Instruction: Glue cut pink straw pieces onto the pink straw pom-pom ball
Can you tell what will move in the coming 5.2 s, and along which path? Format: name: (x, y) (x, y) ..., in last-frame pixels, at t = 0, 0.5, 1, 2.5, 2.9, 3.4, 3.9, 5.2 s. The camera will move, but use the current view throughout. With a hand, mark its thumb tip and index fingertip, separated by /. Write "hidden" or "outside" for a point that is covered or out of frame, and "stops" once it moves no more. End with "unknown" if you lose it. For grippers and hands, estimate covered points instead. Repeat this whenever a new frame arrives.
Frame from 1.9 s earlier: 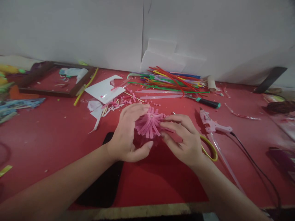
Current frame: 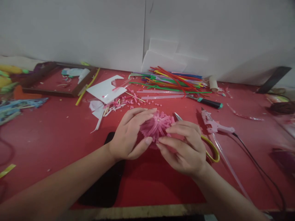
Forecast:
left hand: (151, 139)/(156, 117) (151, 139)/(156, 118) (152, 142)/(156, 118) (154, 145)/(157, 118) (156, 146)/(157, 118) (158, 147)/(154, 111) (151, 142)/(153, 113) (150, 141)/(149, 111)
right hand: (160, 142)/(160, 142) (159, 143)/(158, 143) (161, 147)/(157, 139) (167, 144)/(160, 136) (164, 144)/(160, 140) (164, 141)/(167, 139) (170, 140)/(169, 133) (227, 135)/(222, 126)

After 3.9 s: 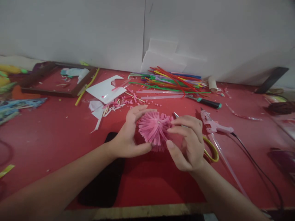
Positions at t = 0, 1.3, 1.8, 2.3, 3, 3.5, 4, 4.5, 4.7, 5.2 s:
pink straw pom-pom ball: (155, 128) (153, 129) (151, 127) (150, 123) (150, 123) (150, 123) (149, 120) (147, 118) (147, 118) (145, 115)
pink hot glue gun: (212, 125) (212, 125) (249, 108) (227, 122) (188, 146) (189, 145) (187, 144) (188, 144) (189, 144) (189, 142)
left hand: (151, 142)/(153, 113) (150, 141)/(148, 111) (149, 138)/(143, 107) (150, 134)/(144, 108) (149, 136)/(146, 108) (149, 135)/(147, 107) (149, 132)/(146, 107) (148, 129)/(143, 105) (146, 128)/(143, 105) (146, 126)/(137, 103)
right hand: (170, 140)/(168, 133) (226, 135)/(221, 126) (219, 113)/(217, 112) unknown

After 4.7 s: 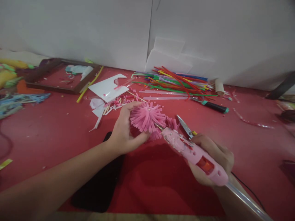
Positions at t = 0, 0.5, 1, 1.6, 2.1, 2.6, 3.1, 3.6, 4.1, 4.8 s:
pink hot glue gun: (194, 155) (193, 153) (205, 126) (215, 132) stops
short pink straw piece: hidden hidden hidden hidden (180, 123) (161, 146) (163, 140) (161, 152) (161, 158) (162, 156)
left hand: (147, 129)/(144, 106) (147, 128)/(138, 103) (147, 127)/(139, 104) (146, 132)/(131, 105) (146, 133)/(132, 115) (153, 141)/(158, 144) (150, 137)/(153, 140) (157, 146)/(157, 148) (149, 147)/(154, 155) (144, 138)/(150, 148)
right hand: (189, 146)/(191, 151) (190, 147)/(193, 150) (216, 136)/(208, 127) (189, 127)/(187, 127) (189, 121)/(186, 125) (169, 145)/(165, 146) (176, 139)/(171, 143) (165, 154)/(159, 149) (173, 157)/(164, 165) (174, 160)/(173, 159)

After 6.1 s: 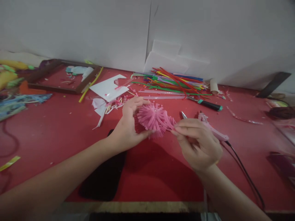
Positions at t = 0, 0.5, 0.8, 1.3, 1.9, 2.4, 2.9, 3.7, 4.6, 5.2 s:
pink straw pom-pom ball: (153, 119) (155, 120) (155, 121) (156, 121) (155, 120) (155, 120) (155, 120) (155, 121) (152, 122) (154, 125)
short pink straw piece: (168, 128) (161, 126) (161, 125) (161, 126) (161, 126) (161, 126) (162, 126) (161, 126) hidden hidden
left hand: (157, 132)/(149, 104) (153, 131)/(151, 106) (156, 132)/(153, 107) (153, 131)/(157, 123) (152, 130)/(160, 122) (153, 130)/(160, 121) (153, 130)/(160, 120) (153, 129)/(160, 121) (145, 128)/(148, 106) (152, 135)/(159, 111)
right hand: (173, 132)/(174, 132) (169, 134)/(166, 136) (170, 132)/(164, 133) (169, 132)/(163, 135) (168, 132)/(164, 132) (168, 131)/(162, 132) (168, 130)/(163, 132) (170, 130)/(164, 132) (178, 126)/(174, 118) (164, 136)/(160, 133)

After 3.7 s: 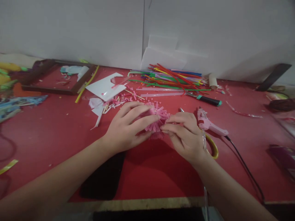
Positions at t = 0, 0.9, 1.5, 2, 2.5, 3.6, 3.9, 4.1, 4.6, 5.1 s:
pink straw pom-pom ball: (153, 118) (151, 120) (152, 123) (153, 125) (153, 124) (151, 124) (150, 122) stops
pink hot glue gun: (206, 123) (206, 123) (206, 123) (206, 123) (206, 123) (238, 112) (204, 134) (195, 139) (193, 139) (192, 140)
left hand: (151, 127)/(158, 118) (143, 127)/(145, 104) (150, 133)/(157, 109) (154, 141)/(159, 112) (155, 147)/(156, 108) (152, 136)/(148, 107) (153, 131)/(147, 106) (153, 131)/(146, 105) stops
right hand: (168, 127)/(162, 130) (177, 123)/(172, 115) (163, 133)/(158, 131) (162, 136)/(159, 135) (164, 139)/(161, 136) (215, 118)/(215, 120) (186, 135)/(180, 129) (186, 138)/(181, 135) (185, 140)/(181, 137) (186, 140)/(183, 139)

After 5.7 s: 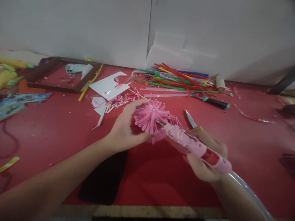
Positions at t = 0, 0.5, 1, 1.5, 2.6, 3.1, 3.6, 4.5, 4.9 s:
pink straw pom-pom ball: (152, 119) (149, 114) (147, 114) (146, 113) (148, 119) (150, 121) stops
pink hot glue gun: (197, 147) (197, 149) (197, 148) (198, 147) (215, 127) (220, 132) stops
left hand: (153, 131)/(150, 103) (153, 129)/(146, 99) (153, 127)/(144, 98) (152, 127)/(143, 98) (151, 133)/(146, 101) (153, 135)/(146, 103) (155, 137)/(143, 101) (155, 136)/(146, 105) (156, 136)/(144, 102)
right hand: (189, 148)/(188, 147) (190, 150)/(186, 145) (190, 148)/(187, 145) (192, 148)/(191, 147) (233, 130)/(223, 118) (167, 137)/(166, 137) (158, 134)/(155, 136) (160, 135)/(161, 132) (183, 122)/(181, 120)

